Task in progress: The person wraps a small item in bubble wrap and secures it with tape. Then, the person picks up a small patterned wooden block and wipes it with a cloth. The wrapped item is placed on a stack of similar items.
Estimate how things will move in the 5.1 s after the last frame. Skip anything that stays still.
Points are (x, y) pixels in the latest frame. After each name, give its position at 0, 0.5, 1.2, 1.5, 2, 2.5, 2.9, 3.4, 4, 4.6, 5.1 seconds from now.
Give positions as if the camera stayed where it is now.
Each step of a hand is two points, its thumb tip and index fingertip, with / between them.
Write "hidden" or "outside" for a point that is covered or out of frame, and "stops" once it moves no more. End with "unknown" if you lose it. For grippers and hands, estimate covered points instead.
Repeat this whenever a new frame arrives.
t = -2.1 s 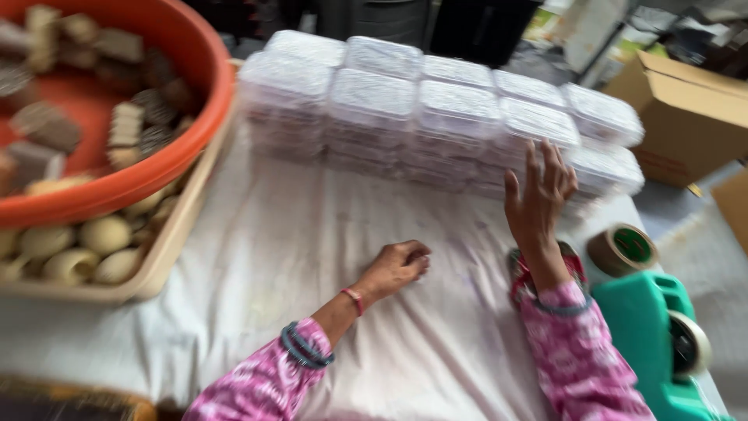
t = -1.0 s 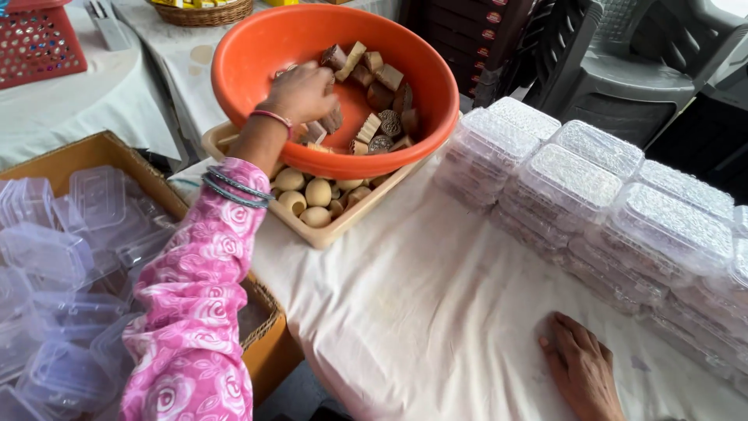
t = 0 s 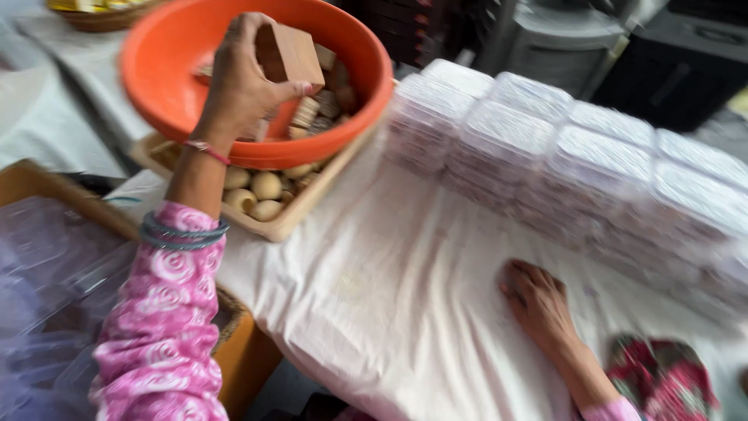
square patterned wooden printing block: (290, 57) (518, 266) (519, 292) (518, 296) (517, 281) (534, 295) (521, 297) (523, 295) (525, 295) (516, 299) (527, 301)
red and grey patterned cloth: (660, 378) (660, 378) (548, 313) (542, 294) (567, 301) (550, 319) (561, 319) (594, 323) (521, 303) (530, 292) (549, 323)
left hand: (305, 88)/(270, 26) (518, 290)/(513, 237) (525, 325)/(522, 276) (522, 326)/(525, 273) (514, 263)/(513, 268) (537, 304)/(542, 293) (514, 269)/(521, 269) (514, 325)/(515, 254) (513, 325)/(518, 245) (510, 328)/(520, 246) (517, 326)/(529, 252)
right hand: (507, 290)/(509, 270) (528, 324)/(538, 294) (547, 331)/(550, 306) (547, 310)/(546, 291) (568, 313)/(576, 292) (563, 304)/(565, 295) (576, 305)/(575, 296) (609, 305)/(605, 297) (517, 327)/(519, 306) (531, 297)/(526, 283) (557, 340)/(543, 318)

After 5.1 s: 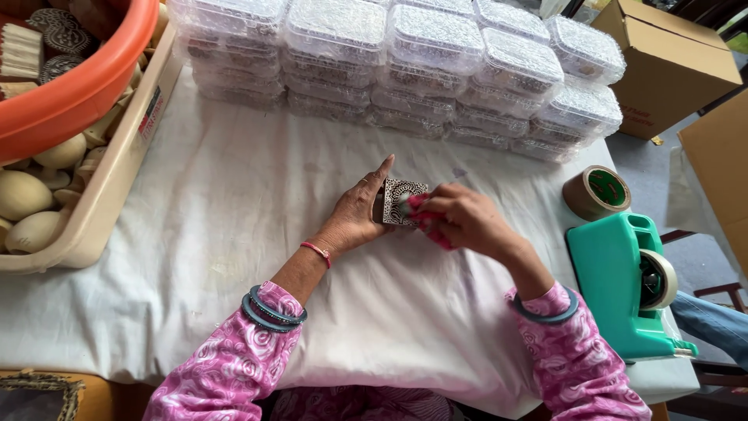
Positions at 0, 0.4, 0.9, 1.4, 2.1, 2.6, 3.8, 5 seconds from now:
square patterned wooden printing block: (401, 202) (407, 204) (405, 204) (408, 205) (411, 202) (418, 204) (405, 190) (409, 187)
red and grey patterned cloth: (425, 216) (440, 197) (425, 230) (453, 209) (446, 218) (453, 218) (436, 221) (433, 225)
left hand: (399, 228)/(387, 152) (397, 227)/(398, 155) (393, 224)/(394, 154) (393, 222)/(402, 158) (396, 222)/(404, 172) (407, 227)/(409, 173) (405, 215)/(386, 162) (400, 201)/(390, 155)
right hand: (435, 226)/(419, 211) (445, 201)/(441, 185) (434, 246)/(421, 232) (454, 203)/(453, 188) (443, 203)/(438, 191) (449, 200)/(446, 186) (416, 225)/(433, 181) (433, 209)/(435, 188)

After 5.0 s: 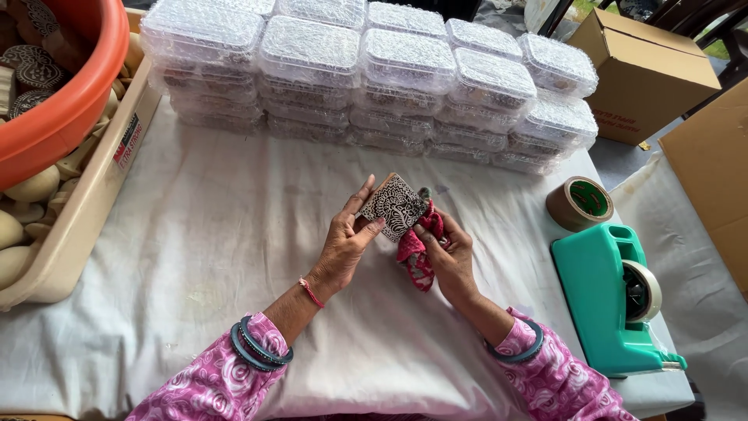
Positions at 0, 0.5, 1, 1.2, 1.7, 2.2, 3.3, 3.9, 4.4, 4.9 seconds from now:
square patterned wooden printing block: (394, 207) (393, 209) (390, 213) (390, 214) (392, 215) (389, 212) (378, 215) (390, 237) (391, 203) (387, 199)
red and grey patterned cloth: (420, 243) (414, 259) (421, 251) (437, 230) (418, 233) (423, 238) (416, 236) (425, 243) (431, 233) (417, 222)
left hand: (385, 221)/(374, 175) (390, 228)/(379, 180) (368, 199)/(389, 205) (366, 198)/(388, 202) (368, 200)/(389, 202) (357, 191)/(387, 197) (345, 190)/(371, 193) (366, 196)/(382, 217) (366, 204)/(380, 202) (364, 202)/(379, 203)
right hand: (419, 228)/(421, 206) (402, 243)/(410, 214) (406, 244)/(416, 228) (425, 227)/(436, 205) (397, 252)/(418, 206) (406, 236)/(414, 212) (403, 268)/(420, 229) (403, 251)/(410, 217) (429, 229)/(434, 206) (411, 239)/(412, 214)

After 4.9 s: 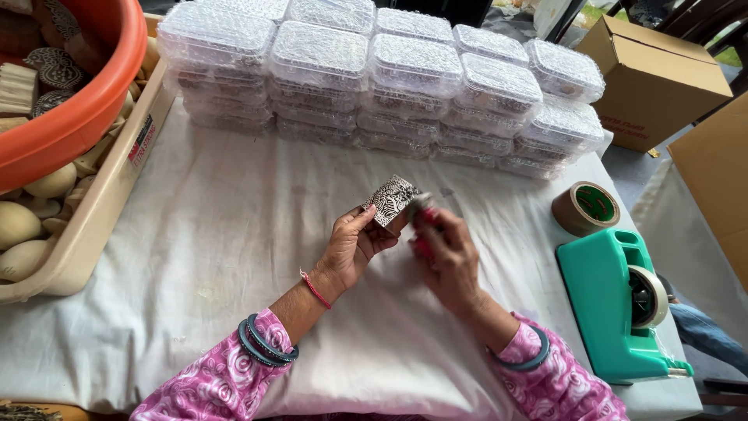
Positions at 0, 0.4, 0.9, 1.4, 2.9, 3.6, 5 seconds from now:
square patterned wooden printing block: (393, 202) (386, 201) (406, 228) (407, 231) (402, 248) (397, 229) (395, 215)
red and grey patterned cloth: (422, 226) (438, 222) (442, 239) (441, 240) (441, 248) (438, 247) (423, 257)
left hand: (370, 205)/(385, 206) (362, 203)/(371, 190) (386, 219)/(392, 187) (391, 220)/(379, 185) (396, 238)/(405, 214) (388, 225)/(392, 199) (387, 219)/(377, 186)
right hand: (416, 243)/(417, 217) (432, 247)/(442, 219) (447, 221)/(434, 208) (426, 238)/(432, 210) (433, 229)/(423, 224) (421, 250)/(422, 227) (403, 255)/(418, 236)

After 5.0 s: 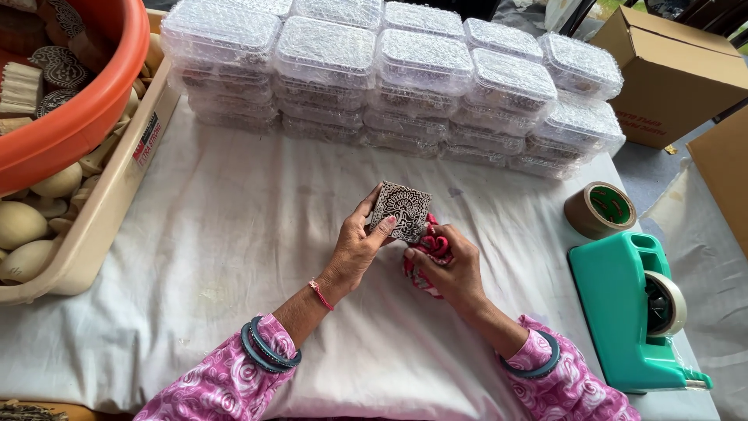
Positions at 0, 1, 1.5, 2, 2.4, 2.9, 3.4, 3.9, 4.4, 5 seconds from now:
square patterned wooden printing block: (400, 213) (398, 206) (407, 226) (417, 237) (418, 234) (422, 231) (413, 237) (419, 236) (414, 234) (409, 237)
red and grey patterned cloth: (428, 256) (413, 266) (468, 225) (444, 220) (450, 221) (454, 220) (425, 236) (422, 239) (440, 216) (430, 227)
left hand: (392, 217)/(382, 184) (398, 226)/(380, 191) (403, 229)/(380, 186) (405, 254)/(409, 193) (404, 253)/(408, 193) (410, 254)/(403, 235) (409, 251)/(410, 236) (408, 248)/(406, 227) (404, 234)/(400, 207) (410, 265)/(399, 211)
right hand: (408, 254)/(423, 234) (408, 263)/(410, 236) (454, 235)/(467, 212) (449, 242)/(439, 220) (456, 241)/(445, 220) (453, 238)/(446, 212) (428, 257)/(424, 244) (422, 260)/(426, 250) (443, 243)/(437, 214) (427, 256)/(425, 239)

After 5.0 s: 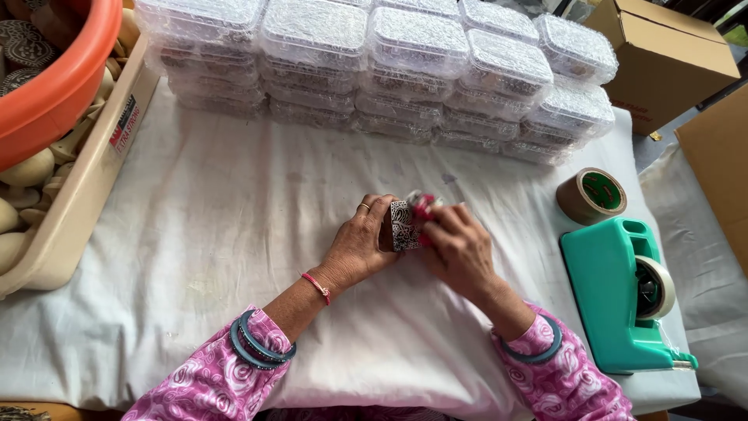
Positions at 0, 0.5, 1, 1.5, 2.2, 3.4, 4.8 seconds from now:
red and grey patterned cloth: (423, 214) (425, 212) (425, 210) (402, 237) (435, 212) (422, 216) (420, 219)
left hand: (402, 254)/(391, 198) (394, 243)/(397, 200) (394, 248)/(400, 201) (396, 249)/(392, 200) (395, 248)/(393, 198) (389, 245)/(398, 200) (393, 253)/(404, 200)
right hand: (420, 244)/(418, 227) (421, 245)/(420, 226) (419, 243)/(417, 221) (408, 265)/(405, 253) (433, 245)/(429, 230) (429, 239)/(425, 223) (425, 245)/(417, 223)

